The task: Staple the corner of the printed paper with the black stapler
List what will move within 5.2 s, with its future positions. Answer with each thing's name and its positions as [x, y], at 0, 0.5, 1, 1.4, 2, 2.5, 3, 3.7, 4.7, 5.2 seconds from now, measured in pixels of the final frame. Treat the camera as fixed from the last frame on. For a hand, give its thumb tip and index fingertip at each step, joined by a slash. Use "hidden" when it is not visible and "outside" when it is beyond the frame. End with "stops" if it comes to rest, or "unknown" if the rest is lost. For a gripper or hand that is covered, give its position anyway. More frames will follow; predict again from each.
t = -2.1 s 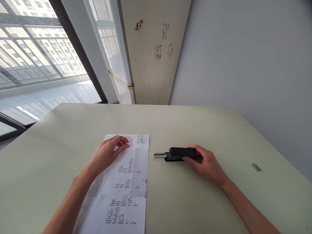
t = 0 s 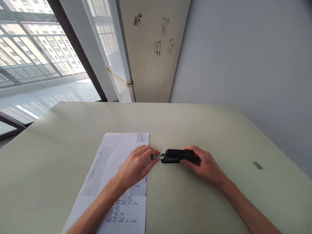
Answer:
black stapler: [180, 156] [180, 156] [180, 156] [181, 156] [181, 163] [180, 171] [178, 172] [179, 164] [184, 158] [184, 161]
printed paper sheets: [117, 183] [117, 183] [117, 183] [117, 183] [117, 183] [117, 183] [117, 183] [118, 183] [131, 206] [133, 209]
strip of staples: [156, 157] [156, 157] [157, 157] [157, 157] [163, 171] hidden hidden hidden hidden hidden
left hand: [158, 159]/[160, 156] [157, 159]/[160, 158] [158, 159]/[159, 157] [155, 160]/[155, 157] [163, 177]/[160, 174] [169, 185]/[159, 175] [168, 181]/[158, 174] [132, 136]/[129, 132] [135, 153]/[129, 158] [135, 154]/[128, 160]
right hand: [182, 160]/[182, 154] [182, 160]/[182, 155] [181, 160]/[182, 154] [182, 160]/[182, 155] [183, 166]/[181, 160] [180, 176]/[179, 169] [177, 176]/[177, 169] [178, 168]/[179, 163] [182, 162]/[184, 157] [181, 165]/[184, 159]

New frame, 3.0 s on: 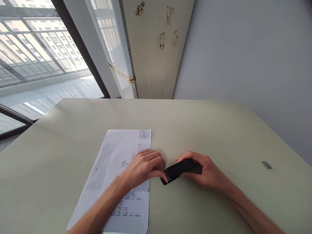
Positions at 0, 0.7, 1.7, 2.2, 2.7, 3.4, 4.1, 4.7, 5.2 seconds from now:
black stapler: [181, 169] [182, 161] [188, 156] [188, 158] [189, 159] [188, 158] [188, 159] [185, 158] [186, 158]
printed paper sheets: [120, 177] [121, 178] [134, 201] [136, 204] [138, 205] [141, 206] [147, 207] [149, 208] [151, 210]
left hand: [171, 179]/[160, 170] [134, 132]/[132, 128] [137, 150]/[131, 154] [138, 150]/[130, 156] [138, 151]/[132, 156] [138, 153]/[131, 161] [139, 152]/[132, 161] [139, 152]/[134, 161] [140, 152]/[134, 161]
right hand: [180, 173]/[180, 167] [181, 166]/[183, 160] [185, 160]/[187, 154] [184, 162]/[187, 156] [185, 163]/[188, 156] [185, 162]/[188, 156] [185, 163]/[187, 156] [176, 163]/[175, 156] [176, 162]/[178, 155]

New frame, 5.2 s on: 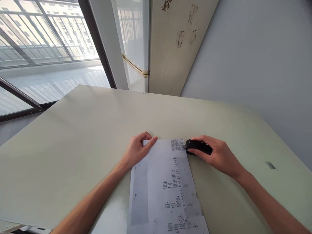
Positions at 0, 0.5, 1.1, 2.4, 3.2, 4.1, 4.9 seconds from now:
black stapler: [199, 147] [199, 149] [198, 149] [202, 158] [196, 161] [197, 163] [198, 164]
printed paper sheets: [165, 187] [166, 187] [166, 188] [167, 180] [165, 177] stops
left hand: [157, 138]/[150, 146] [157, 138]/[150, 147] [157, 138]/[150, 147] [156, 143]/[151, 153] stops
right hand: [190, 150]/[190, 145] [191, 151]/[190, 146] [191, 152]/[189, 147] [193, 153]/[196, 146] [187, 141]/[186, 133] [188, 142]/[185, 133] [185, 140]/[183, 135]

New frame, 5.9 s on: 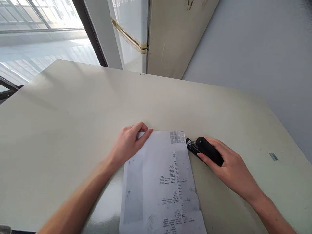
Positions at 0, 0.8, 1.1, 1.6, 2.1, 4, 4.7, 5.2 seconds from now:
black stapler: [207, 151] [190, 115] [189, 111] stops
printed paper sheets: [160, 181] [156, 175] [155, 175] [161, 170] [169, 172] [216, 139] [223, 136] [230, 134]
left hand: [150, 130]/[144, 137] [146, 129]/[140, 134] [146, 130]/[141, 134] [142, 128]/[138, 133] [138, 124]/[134, 133] [127, 109]/[124, 123] [132, 109]/[127, 125] [134, 110]/[127, 126]
right hand: [200, 154]/[199, 142] [184, 117]/[186, 112] [197, 118]/[199, 109] [188, 144]/[185, 133] [192, 149]/[189, 142] [247, 113]/[245, 109] [215, 120]/[219, 112] [223, 117]/[225, 110]

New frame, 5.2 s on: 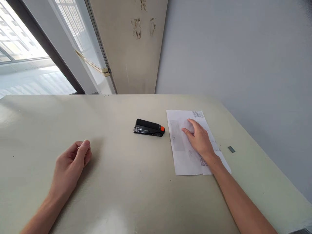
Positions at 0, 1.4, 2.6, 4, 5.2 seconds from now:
black stapler: [149, 128] [144, 140] [143, 145] [149, 143] [140, 153]
strip of staples: hidden hidden [118, 143] [115, 156] hidden
left hand: [89, 143]/[83, 161] [99, 147]/[93, 161] [98, 147]/[97, 152] [114, 147]/[120, 143] [123, 157]/[126, 144]
right hand: [184, 128]/[187, 120] [162, 146]/[156, 138] [155, 152]/[152, 140] [159, 147]/[155, 143] [151, 158]/[149, 149]

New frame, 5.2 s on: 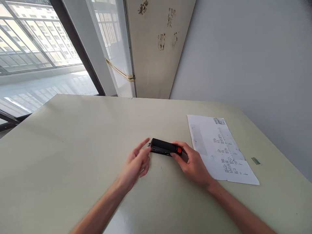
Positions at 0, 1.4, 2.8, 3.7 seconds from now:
black stapler: [165, 148] [139, 111] stops
strip of staples: hidden [144, 152] [250, 158] [175, 170]
strip of staples: [255, 161] [255, 161] [259, 160] [178, 166]
left hand: [150, 149]/[150, 139] [135, 140]/[152, 138] [146, 142]/[156, 146] [161, 152]/[175, 162]
right hand: [173, 154]/[171, 146] [144, 158]/[145, 153] [254, 162]/[261, 157] [177, 174]/[172, 162]

